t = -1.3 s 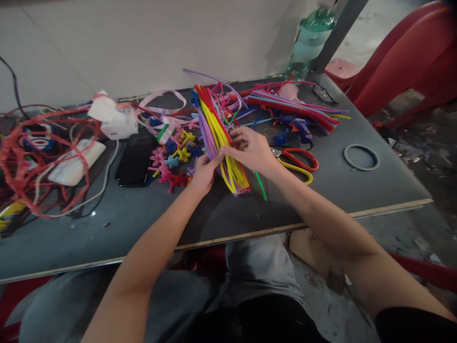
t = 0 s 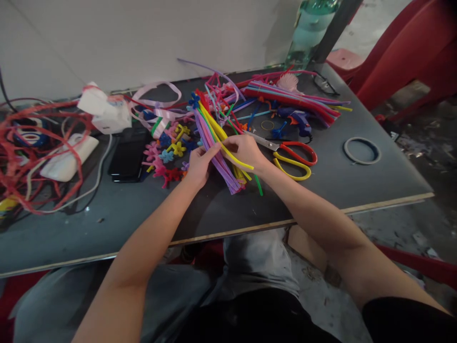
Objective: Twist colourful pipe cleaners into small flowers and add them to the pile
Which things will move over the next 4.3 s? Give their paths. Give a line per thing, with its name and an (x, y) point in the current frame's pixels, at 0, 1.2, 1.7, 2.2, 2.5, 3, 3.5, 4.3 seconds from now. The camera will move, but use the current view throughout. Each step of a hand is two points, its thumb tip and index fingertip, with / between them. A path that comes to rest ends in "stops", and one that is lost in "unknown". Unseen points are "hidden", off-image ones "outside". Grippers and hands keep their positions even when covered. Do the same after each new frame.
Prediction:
purple, yellow and red pipe cleaner bundle: (218, 145) (207, 140) (208, 135) (210, 130) (212, 132) (216, 136) (211, 134) (208, 138)
green pipe cleaner: (216, 138) (250, 85) (226, 113) stops
green pipe cleaner: hidden hidden hidden hidden (221, 162) (216, 138) (220, 151) (269, 100)
left hand: (221, 144)/(221, 148) (205, 140)/(205, 140) unknown
right hand: (217, 150)/(222, 154) (257, 97)/(248, 121) (234, 141)/(242, 151) (218, 151)/(213, 142) (226, 147)/(221, 139) (214, 144)/(218, 149) (211, 139)/(220, 151) (267, 97)/(257, 115)

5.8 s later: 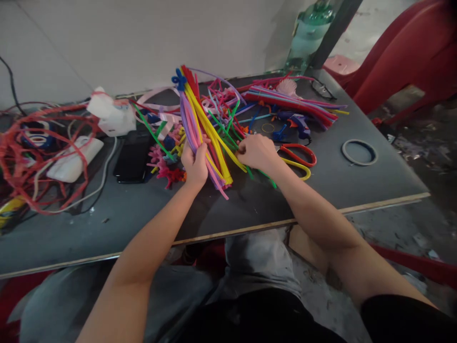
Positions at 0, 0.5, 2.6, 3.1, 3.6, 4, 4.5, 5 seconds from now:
purple, yellow and red pipe cleaner bundle: (200, 129) (210, 117) (191, 49) (183, 100) (174, 105) stops
mostly red and blue pipe cleaner bundle: (291, 102) (291, 102) (291, 102) (287, 101) (303, 47) (187, 109) (177, 111) (176, 112)
green pipe cleaner: (232, 141) hidden (222, 126) (241, 149) (241, 149) hidden hidden hidden
left hand: (202, 140)/(207, 141) (212, 147)/(209, 132) (187, 98)/(166, 46) (181, 123)/(173, 123) (203, 127)/(201, 129) (220, 134)/(217, 134) (204, 142)/(203, 136) (202, 140)/(200, 140)
right hand: (233, 150)/(242, 154) (213, 150)/(218, 145) (224, 143)/(232, 161) (310, 121)/(315, 104) (302, 103)/(304, 106) (217, 145)/(224, 147) (209, 137)/(214, 146) (210, 156)/(208, 144)

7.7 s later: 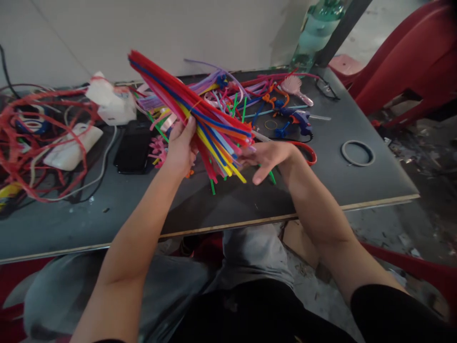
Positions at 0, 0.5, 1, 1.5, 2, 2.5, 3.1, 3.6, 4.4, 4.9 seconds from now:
mostly red and blue pipe cleaner bundle: (189, 107) (221, 102) (216, 104) (213, 95) (218, 98) (221, 99) (222, 120) (311, 55) (327, 110) (327, 110)
scissors with red and yellow handles: (280, 141) (280, 141) (280, 141) (280, 141) (280, 141) (280, 141) (280, 141) (280, 141) (280, 147) (298, 151)
green pipe cleaner: (213, 187) (213, 187) (213, 187) (213, 187) (213, 187) hidden hidden (219, 152) (227, 156) (211, 138)
left hand: (191, 112)/(196, 114) (215, 118)/(209, 135) (218, 134)/(217, 132) (224, 140)/(219, 132) (218, 133)/(220, 133) (221, 135)/(222, 132) (227, 138)/(233, 141) (210, 135)/(219, 129) (222, 164)/(216, 168) (204, 159)/(203, 161)
right hand: (249, 182)/(231, 165) (218, 136)/(219, 135) (226, 121)/(231, 143) (221, 130)/(226, 140) (223, 135)/(228, 137) (219, 139)/(221, 138) (222, 130)/(227, 135) (291, 93)/(301, 82) (290, 163)/(285, 153) (297, 163)/(303, 155)

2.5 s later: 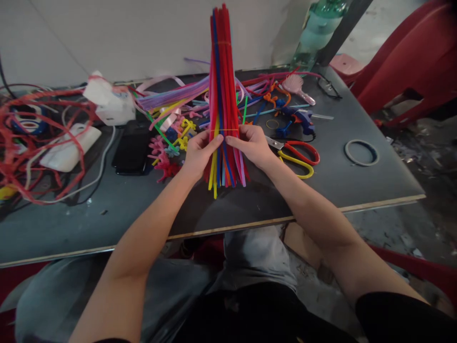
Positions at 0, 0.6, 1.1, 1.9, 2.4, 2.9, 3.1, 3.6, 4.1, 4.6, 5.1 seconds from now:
mostly red and blue pipe cleaner bundle: (224, 97) (224, 119) (318, 51) (334, 109) stops
scissors with red and yellow handles: (281, 148) (281, 148) (281, 148) (284, 148) (303, 152) (311, 186) (276, 182) (268, 177) (256, 195) (266, 172) (265, 170)
green pipe cleaner: hidden hidden (221, 153) (228, 157) (212, 138) (211, 123) (229, 128) (220, 170) (210, 185) (224, 165) (223, 152)
left hand: (223, 136)/(223, 133) (228, 139)/(234, 141) (211, 135)/(220, 129) (224, 166)/(217, 169) (204, 160)/(204, 162) (188, 140)/(191, 149) (208, 150)/(209, 158) (210, 195)/(201, 132) (206, 203)/(229, 150) (205, 168)/(226, 134) (185, 173)/(207, 109)
right hand: (221, 139)/(222, 138) (223, 131)/(228, 135) (294, 92)/(303, 81) (292, 164)/(287, 154) (300, 163)/(306, 156) (316, 182)/(281, 198) (277, 189)/(265, 199) (266, 185)/(263, 194) (253, 223)/(261, 200) (274, 202)/(261, 185) (247, 197)/(264, 178)

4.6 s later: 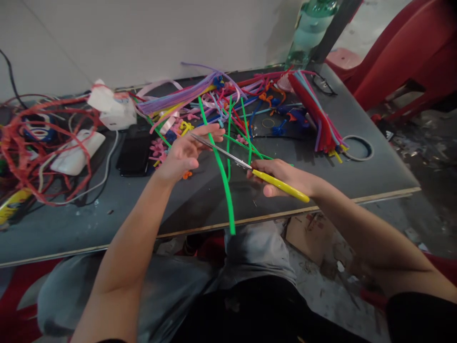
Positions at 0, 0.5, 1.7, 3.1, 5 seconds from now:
scissors with red and yellow handles: (251, 170) (254, 168) (257, 184) (279, 157) hidden
green pipe cleaner: (220, 164) (219, 152) (227, 106) (179, 123) (203, 131)
left hand: (200, 167)/(220, 135) (183, 172)/(202, 112) (233, 193)/(244, 128) (194, 116)/(200, 136) (200, 136)/(199, 154)
right hand: (264, 197)/(256, 182) (242, 194)/(260, 175) (276, 202)/(257, 201) (267, 167)/(284, 167) unknown

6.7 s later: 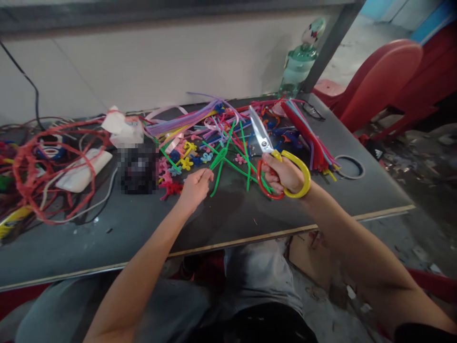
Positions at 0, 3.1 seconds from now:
scissors with red and yellow handles: (271, 152) (289, 173)
green pipe cleaner: (236, 168) (225, 157)
black smartphone: (139, 170) (106, 185)
right hand: (256, 151)/(268, 174) (234, 171)/(227, 168)

